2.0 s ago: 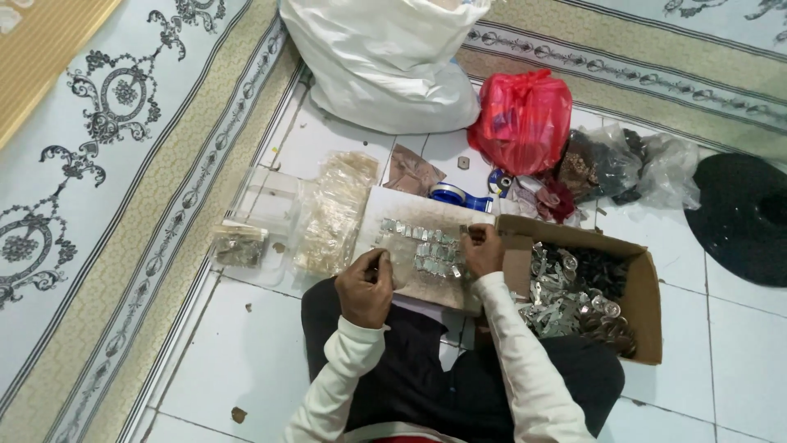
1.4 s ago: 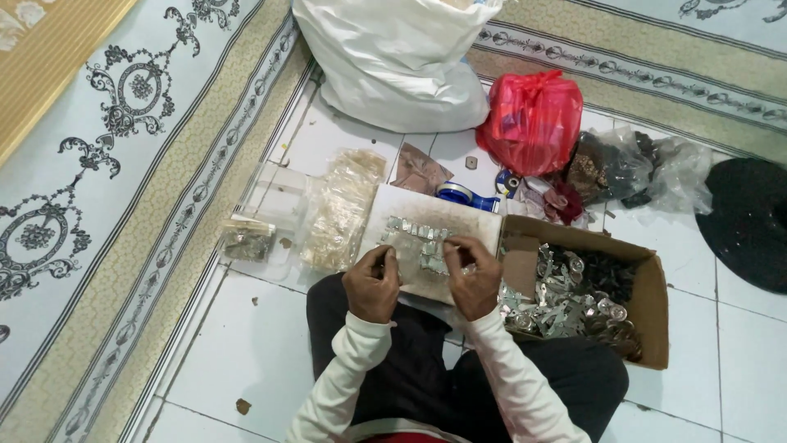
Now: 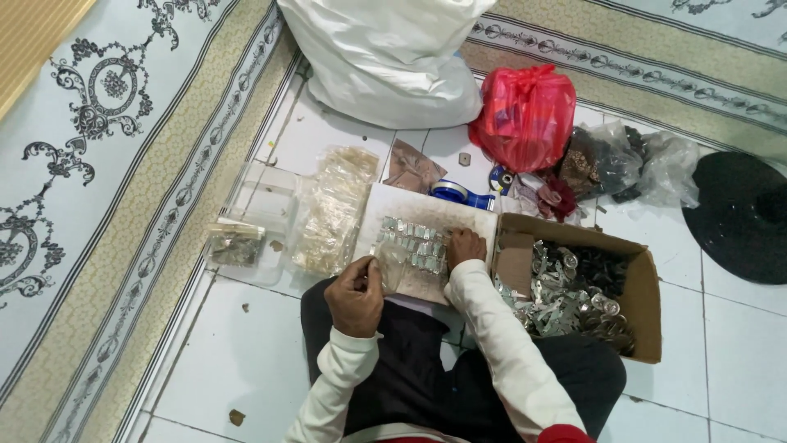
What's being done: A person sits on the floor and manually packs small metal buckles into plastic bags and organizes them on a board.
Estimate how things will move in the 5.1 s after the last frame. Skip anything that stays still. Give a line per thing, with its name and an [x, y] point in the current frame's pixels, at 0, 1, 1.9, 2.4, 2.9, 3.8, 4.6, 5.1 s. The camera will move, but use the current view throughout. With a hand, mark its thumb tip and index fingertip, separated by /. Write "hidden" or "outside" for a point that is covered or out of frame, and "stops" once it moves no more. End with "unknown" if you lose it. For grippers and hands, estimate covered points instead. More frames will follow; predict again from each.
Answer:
small clear plastic bag: [390, 267] [391, 268] [378, 269] [378, 269] [385, 267] [378, 271] [368, 271] [370, 272]
left hand: [371, 264]/[372, 259] [378, 261]/[381, 258] [359, 263]/[360, 260] [359, 264]/[360, 260] [366, 263]/[367, 260] [356, 266]/[357, 261] [346, 267]/[348, 264] [347, 267]/[349, 264]
right hand: [453, 242]/[457, 238] [407, 259]/[394, 252] [425, 235]/[436, 231] [432, 235]/[437, 234] [427, 223]/[430, 217] [418, 221]/[422, 217] [412, 227]/[420, 226] [413, 227]/[418, 225]

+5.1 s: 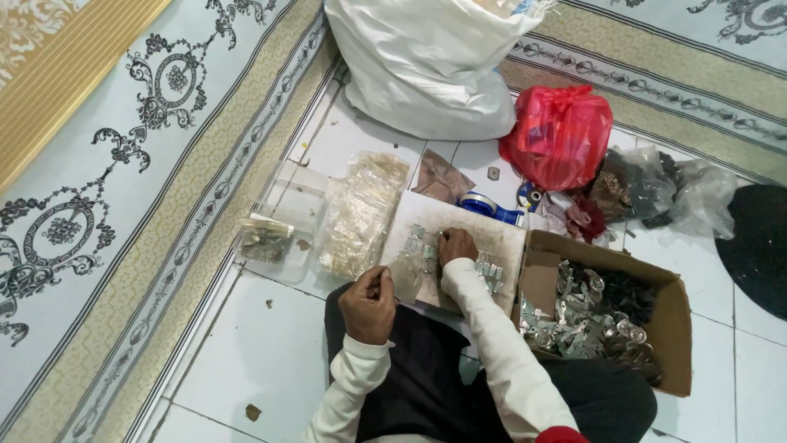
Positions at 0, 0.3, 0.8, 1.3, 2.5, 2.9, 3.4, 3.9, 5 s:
small clear plastic bag: [405, 278] [404, 277] [417, 279] [414, 282] [399, 272] [417, 274] [423, 275] stops
left hand: [383, 272]/[385, 269] [382, 272]/[383, 268] [395, 272]/[397, 269] [397, 271]/[401, 268] [377, 270]/[379, 266] [399, 268]/[401, 264] [406, 271]/[407, 267] stops
right hand: [441, 237]/[445, 236] [441, 238]/[445, 236] [449, 240]/[445, 235] [419, 278]/[414, 267] [429, 231]/[433, 231] [444, 238]/[437, 234] [439, 268]/[428, 262] [518, 250]/[520, 247] [490, 269]/[492, 266]

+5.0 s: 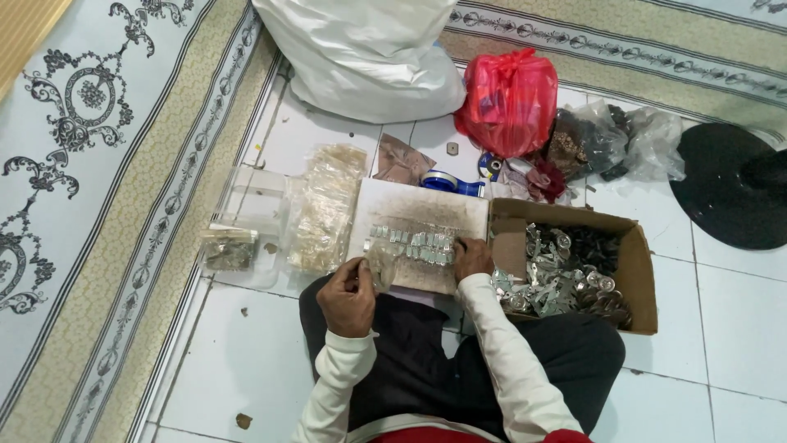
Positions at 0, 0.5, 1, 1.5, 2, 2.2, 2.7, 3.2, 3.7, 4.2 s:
small metal buckle: hidden hidden hidden hidden [444, 242] [445, 243] [449, 241] [426, 226] hidden hidden
right hand: [457, 245]/[459, 242] [467, 238]/[471, 239] [394, 262]/[392, 258] [462, 230]/[465, 226] [439, 242]/[451, 240] [446, 245]/[451, 240] [448, 243]/[455, 241] [425, 232]/[432, 222] [416, 239]/[415, 237] [417, 242]/[433, 238]

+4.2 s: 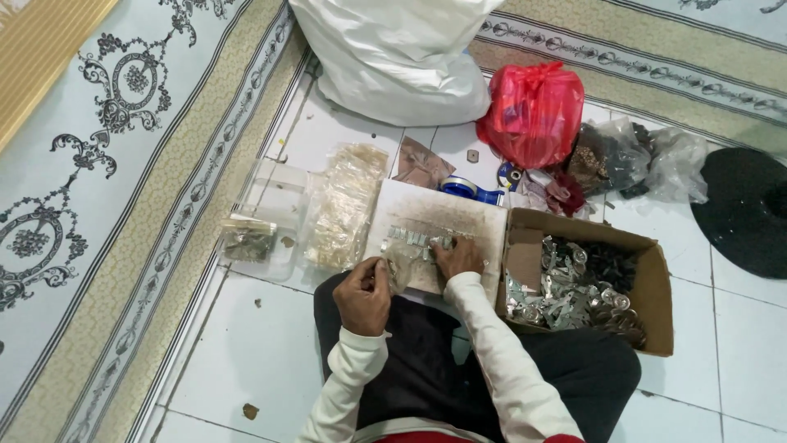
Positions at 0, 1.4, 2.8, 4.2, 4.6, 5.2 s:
right hand: [434, 246]/[450, 243] [444, 244]/[449, 238] [446, 248]/[447, 239] [406, 253]/[406, 243] [414, 242]/[423, 229] [415, 239]/[422, 230]

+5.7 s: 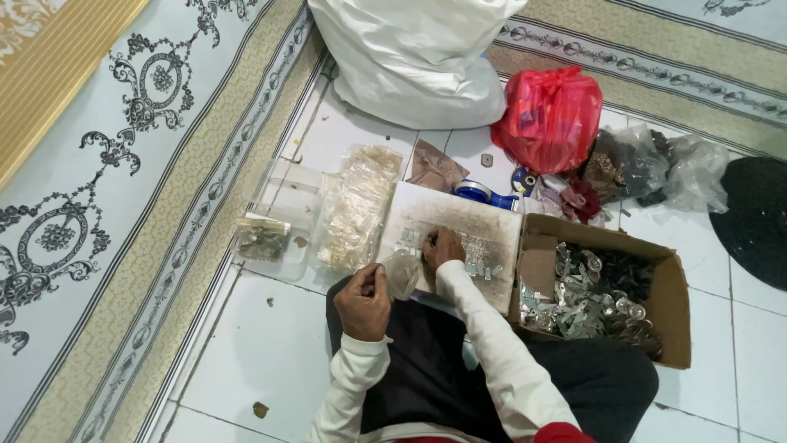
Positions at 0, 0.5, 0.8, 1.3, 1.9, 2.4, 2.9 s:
small metal buckle: [430, 237] [429, 234] [435, 218] hidden hidden hidden hidden
small metal buckle: hidden hidden [411, 234] [411, 234] [411, 234] [413, 233] [419, 219]
right hand: [427, 243]/[432, 238] [427, 239]/[428, 235] [430, 222]/[439, 211] [441, 221]/[442, 217] [408, 236]/[420, 236] [410, 236]/[417, 233] [416, 226]/[422, 225]

